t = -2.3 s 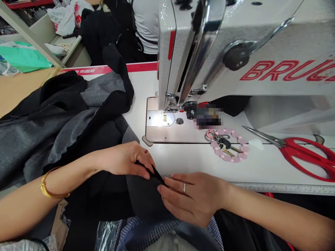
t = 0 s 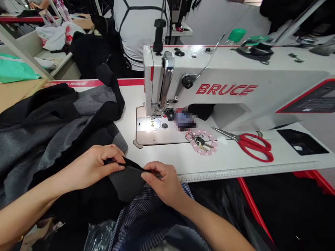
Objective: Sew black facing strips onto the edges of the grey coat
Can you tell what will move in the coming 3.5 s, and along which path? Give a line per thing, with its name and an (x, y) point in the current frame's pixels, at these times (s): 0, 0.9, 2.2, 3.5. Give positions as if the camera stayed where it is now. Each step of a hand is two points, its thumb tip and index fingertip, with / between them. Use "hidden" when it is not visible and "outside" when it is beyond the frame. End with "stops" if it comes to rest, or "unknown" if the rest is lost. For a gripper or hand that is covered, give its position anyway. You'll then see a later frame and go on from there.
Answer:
grey coat with black facing: (71, 137) (71, 138) (84, 118) (86, 118)
left hand: (125, 166)/(121, 167) (125, 167)/(129, 159) unknown
right hand: (144, 173)/(142, 173) (141, 178)/(140, 176) (135, 152)/(136, 154) (155, 148)/(153, 150)

